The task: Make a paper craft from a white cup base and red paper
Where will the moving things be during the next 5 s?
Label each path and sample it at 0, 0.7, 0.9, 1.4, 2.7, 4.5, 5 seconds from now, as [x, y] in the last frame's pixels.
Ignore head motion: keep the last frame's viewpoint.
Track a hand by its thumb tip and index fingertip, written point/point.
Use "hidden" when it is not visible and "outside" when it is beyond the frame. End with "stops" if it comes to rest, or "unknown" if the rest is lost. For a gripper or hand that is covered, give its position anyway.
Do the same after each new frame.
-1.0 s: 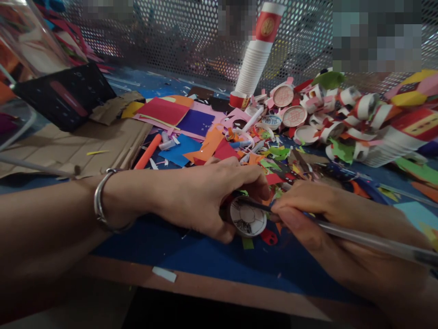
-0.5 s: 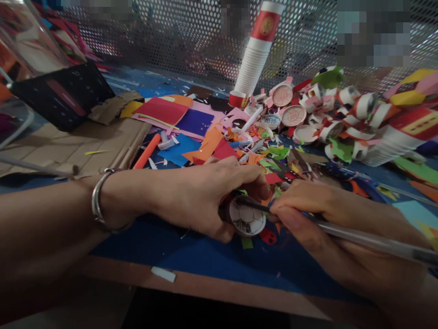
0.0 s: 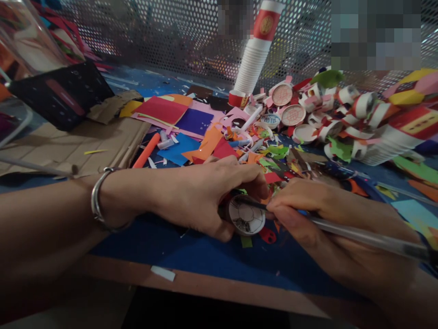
clear pen with black tip: [334, 228] [333, 230] [333, 231] [336, 230] [345, 232] hidden hidden
right hand: [279, 206]/[271, 216] [280, 209]/[271, 220] [279, 209]/[268, 220] [277, 209]/[267, 220] [285, 209]/[280, 227] unknown

